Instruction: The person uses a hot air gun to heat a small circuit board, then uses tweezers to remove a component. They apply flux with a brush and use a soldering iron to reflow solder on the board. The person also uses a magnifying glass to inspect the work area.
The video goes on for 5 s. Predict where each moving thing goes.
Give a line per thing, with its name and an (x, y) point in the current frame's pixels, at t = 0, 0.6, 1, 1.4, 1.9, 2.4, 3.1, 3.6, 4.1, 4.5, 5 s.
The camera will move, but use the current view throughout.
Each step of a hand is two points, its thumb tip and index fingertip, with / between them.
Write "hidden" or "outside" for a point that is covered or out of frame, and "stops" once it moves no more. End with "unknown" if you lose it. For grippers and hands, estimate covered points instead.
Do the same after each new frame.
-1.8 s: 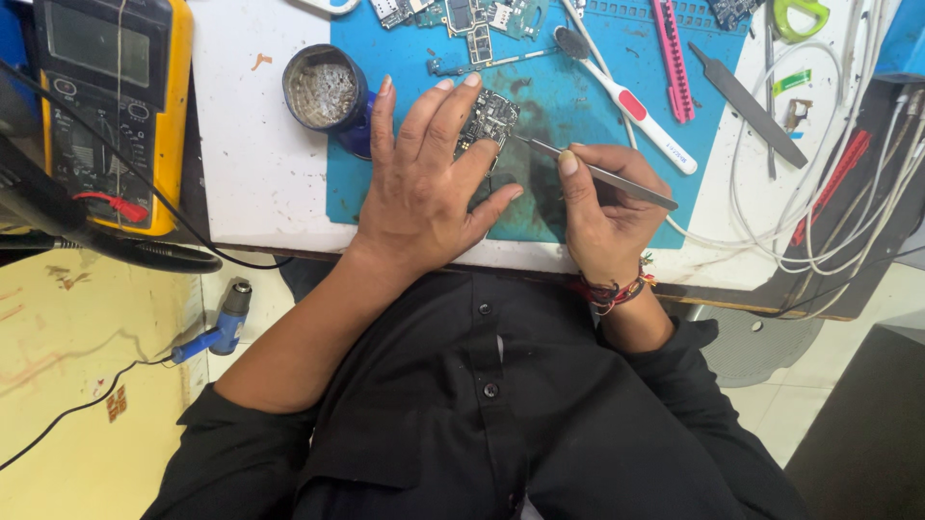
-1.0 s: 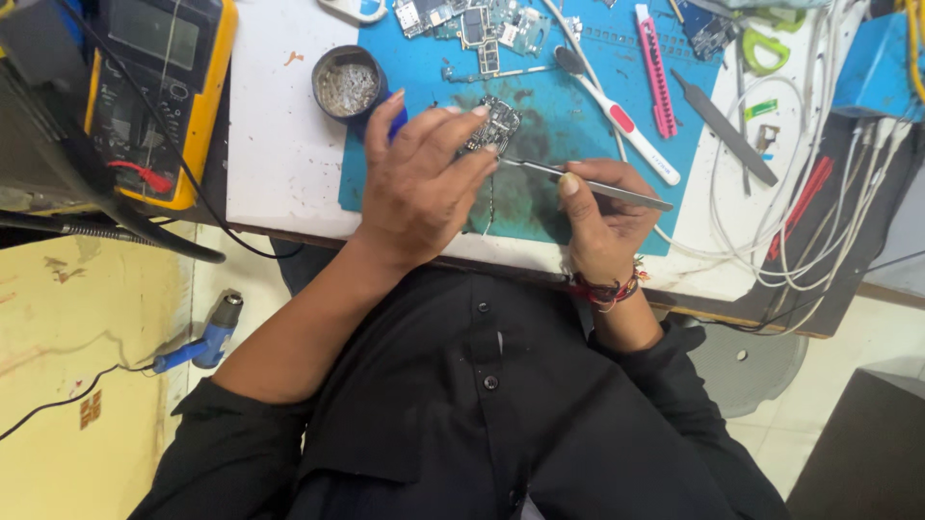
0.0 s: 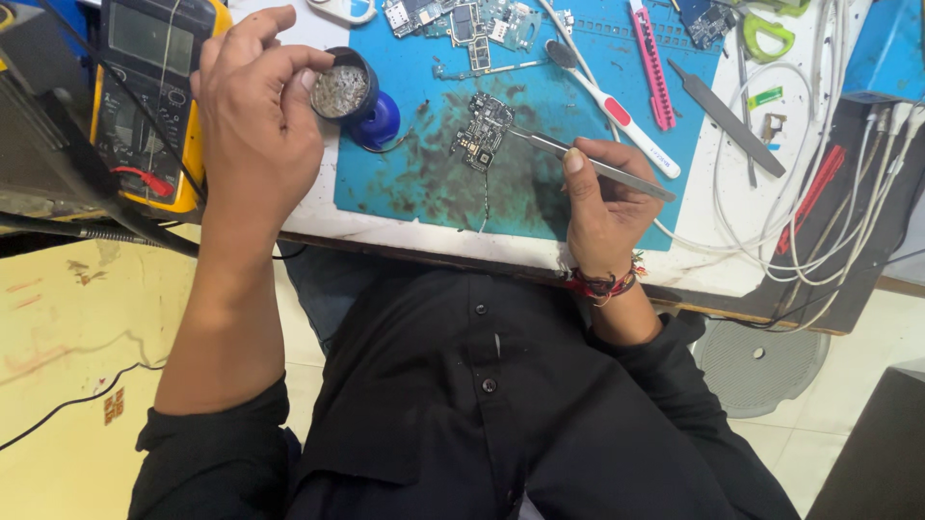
metal tweezers: (596, 165) (596, 163) (572, 186) (617, 157) (575, 163) (574, 168) (572, 168) (574, 169) (573, 169) (572, 167) (546, 223)
round dark tin of solder scraps: (341, 85) (302, 53) (301, 41) stops
left hand: (303, 84)/(322, 69) (332, 91)/(270, 15) (486, 184)/(483, 148) (493, 190)/(456, 193) (491, 167)/(490, 137) (490, 165)/(488, 138) (493, 159)/(491, 132) (492, 163)/(486, 128) (490, 166)/(482, 132) (498, 171)/(488, 130) (489, 195)/(514, 168)
right hand: (571, 157)/(582, 145) (574, 155)/(585, 141) (542, 186)/(550, 173) (605, 148)/(608, 140) (556, 152)/(565, 141) (555, 152)/(564, 149) (554, 151)/(565, 147) (554, 150)/(564, 149) (554, 152)/(562, 152) (556, 155)/(572, 150) (506, 207)/(529, 190)

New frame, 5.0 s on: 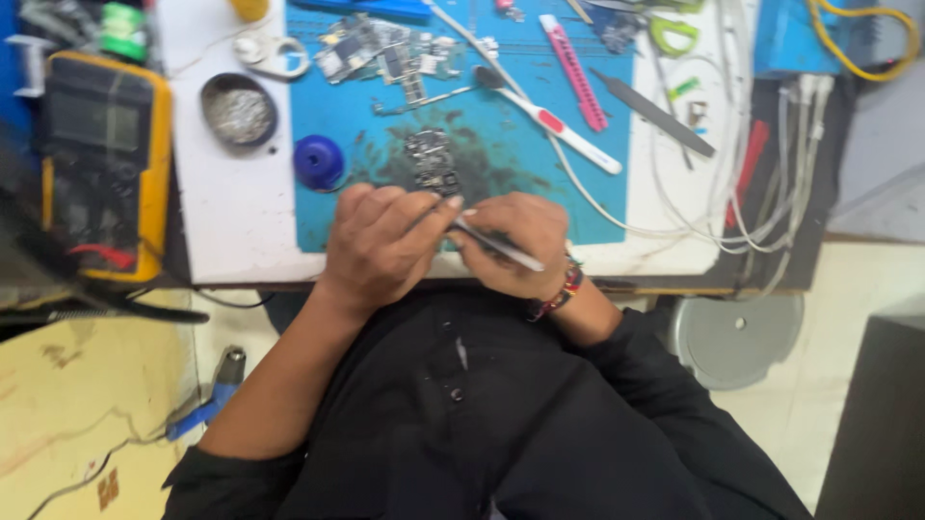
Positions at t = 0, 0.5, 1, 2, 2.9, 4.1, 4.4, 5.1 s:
metal tweezers: (491, 243) (373, 200) (360, 199) (368, 187) (376, 193) stops
green soldering iron: hidden outside outside (510, 214) (505, 207) stops
left hand: (436, 224)/(452, 196) (412, 197)/(400, 185) (415, 196)/(398, 182) (414, 173)/(403, 167) (420, 174)/(407, 170) stops
right hand: (453, 233)/(469, 215) (783, 141)/(746, 130) outside (505, 210)/(516, 206) (499, 214)/(510, 211) stops

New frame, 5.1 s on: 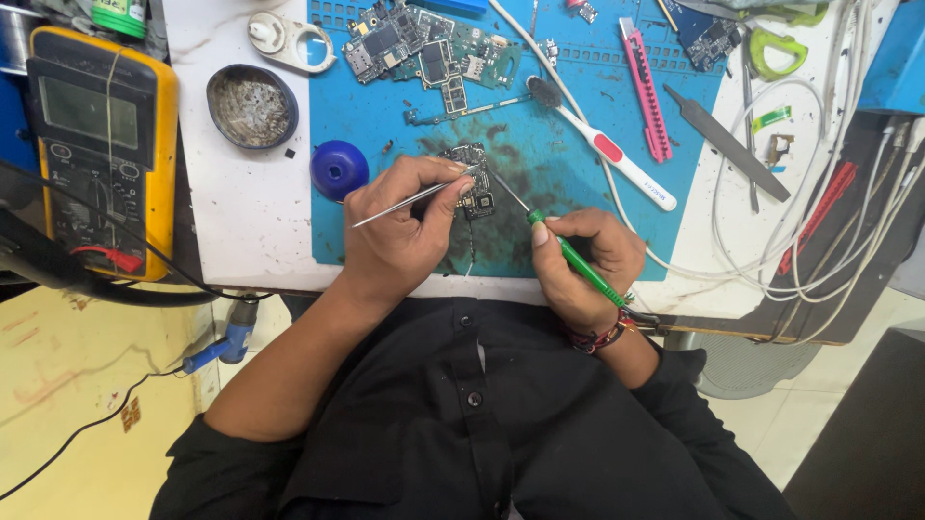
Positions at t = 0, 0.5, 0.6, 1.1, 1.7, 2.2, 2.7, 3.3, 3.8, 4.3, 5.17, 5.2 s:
metal tweezers: (413, 199) (413, 201) (413, 201) (413, 202) (414, 201) (413, 200) (413, 200) (381, 188) (348, 202) (347, 207) (394, 206) (395, 205)
small black circuit board: (471, 179) (471, 179) (471, 179) (471, 179) (471, 179) (471, 179) (471, 179) (471, 179) (477, 179) (475, 180) (477, 154) (477, 154)
green soldering iron: (561, 244) (561, 245) (561, 246) (562, 245) (562, 245) (560, 246) (560, 247) (570, 233) (535, 210) (510, 196) (555, 258) (555, 257)
left hand: (465, 179)/(449, 175) (466, 180)/(450, 176) (465, 181)/(451, 175) (467, 182)/(451, 177) (467, 181)/(451, 177) (465, 181)/(451, 175) (466, 180)/(450, 176) (445, 173)/(424, 163) (407, 183)/(383, 168) (408, 191)/(387, 175) (445, 188)/(428, 181) (446, 188)/(428, 181)
right hand: (543, 225)/(555, 226) (542, 226)/(555, 227) (540, 226)/(553, 227) (542, 226)/(553, 225) (542, 224)/(554, 224) (543, 225)/(553, 227) (542, 226)/(553, 229) (534, 216)/(547, 191) (497, 219)/(506, 183) (483, 220)/(485, 171) (533, 229)/(538, 193) (533, 231)/(534, 202)

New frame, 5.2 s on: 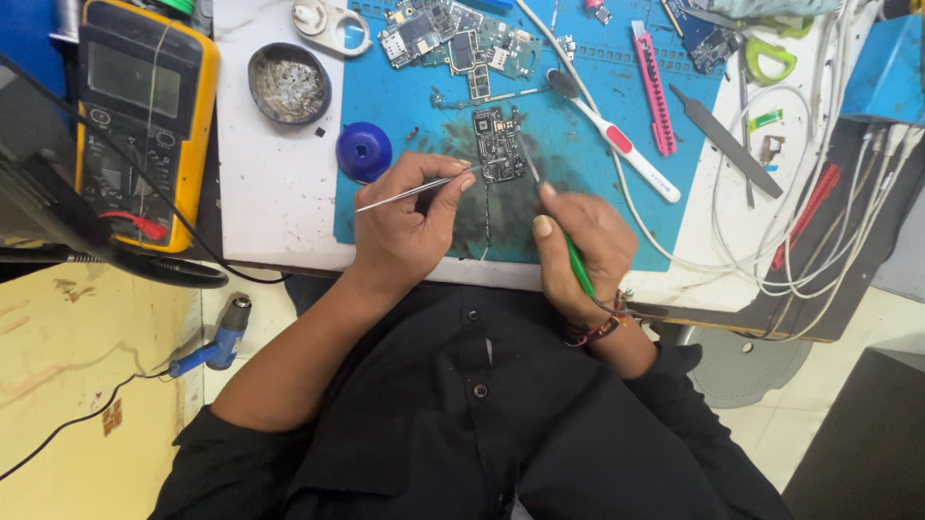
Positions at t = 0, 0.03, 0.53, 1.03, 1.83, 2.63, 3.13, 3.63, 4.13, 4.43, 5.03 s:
green soldering iron: (567, 243) (567, 241) (555, 232) (554, 231) (551, 231) (550, 230) (551, 232) (553, 232) (553, 230) (559, 237) (589, 282)
right hand: (546, 216)/(552, 181) (546, 218)/(549, 190) (531, 225)/(545, 221) (530, 224)/(544, 223) (530, 224)/(543, 222) (527, 223)/(540, 222) (529, 223)/(541, 222) (530, 222)/(543, 222) (531, 219)/(543, 219) (536, 221)/(545, 222) (552, 226)/(563, 224)

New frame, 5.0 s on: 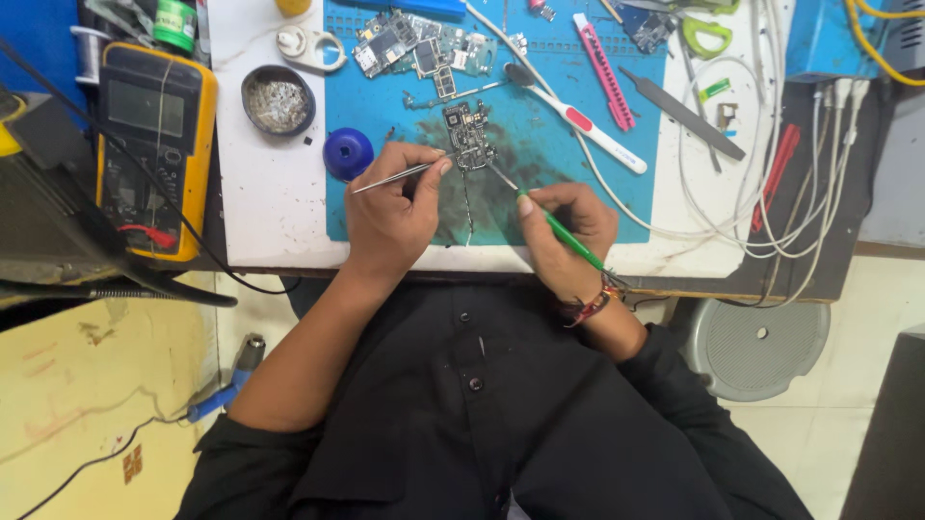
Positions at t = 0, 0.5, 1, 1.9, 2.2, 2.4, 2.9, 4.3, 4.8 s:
metal tweezers: (405, 173) (399, 175) (403, 169) (425, 192) (466, 251) (541, 211) (550, 190) (533, 187) (529, 186)
green soldering iron: (555, 225) (797, 251) outside outside outside outside outside hidden hidden
left hand: (446, 163)/(431, 160) (445, 165)/(434, 159) (447, 161)/(436, 153) (482, 190)/(464, 178) (501, 265)/(483, 216) (467, 198)/(450, 149) (469, 184)/(444, 119) (470, 175)/(442, 139) (469, 174)/(440, 139)
right hand: (526, 197)/(535, 195) (755, 190)/(769, 186) outside (570, 201)/(583, 163) (490, 227)/(492, 188) (517, 196)/(525, 168) (528, 172)/(538, 148) (501, 174)/(507, 158) (499, 173)/(505, 158)

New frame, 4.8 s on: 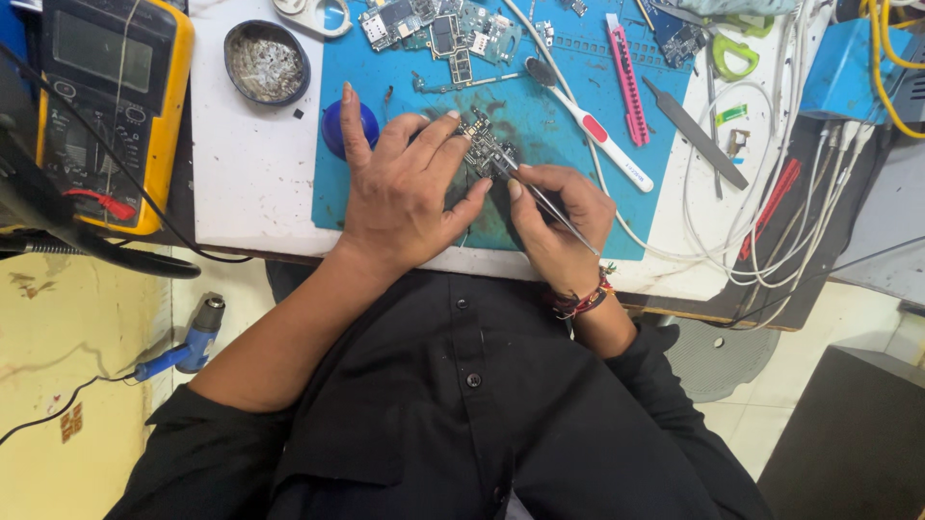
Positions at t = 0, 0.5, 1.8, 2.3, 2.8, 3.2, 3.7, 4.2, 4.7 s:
left hand: (484, 184)/(458, 143) (484, 184)/(458, 143) (485, 185)/(457, 142) (484, 185)/(457, 144) (483, 186)/(457, 142) (483, 187)/(459, 142) (484, 186)/(459, 143) (484, 187)/(458, 142) (484, 199)/(481, 180)
right hand: (516, 186)/(524, 171) (519, 182)/(527, 168) (517, 185)/(525, 171) (516, 185)/(525, 172) (516, 187)/(524, 172) (514, 185)/(524, 172) (516, 188)/(525, 173) (515, 187)/(525, 175) (521, 210)/(534, 195)

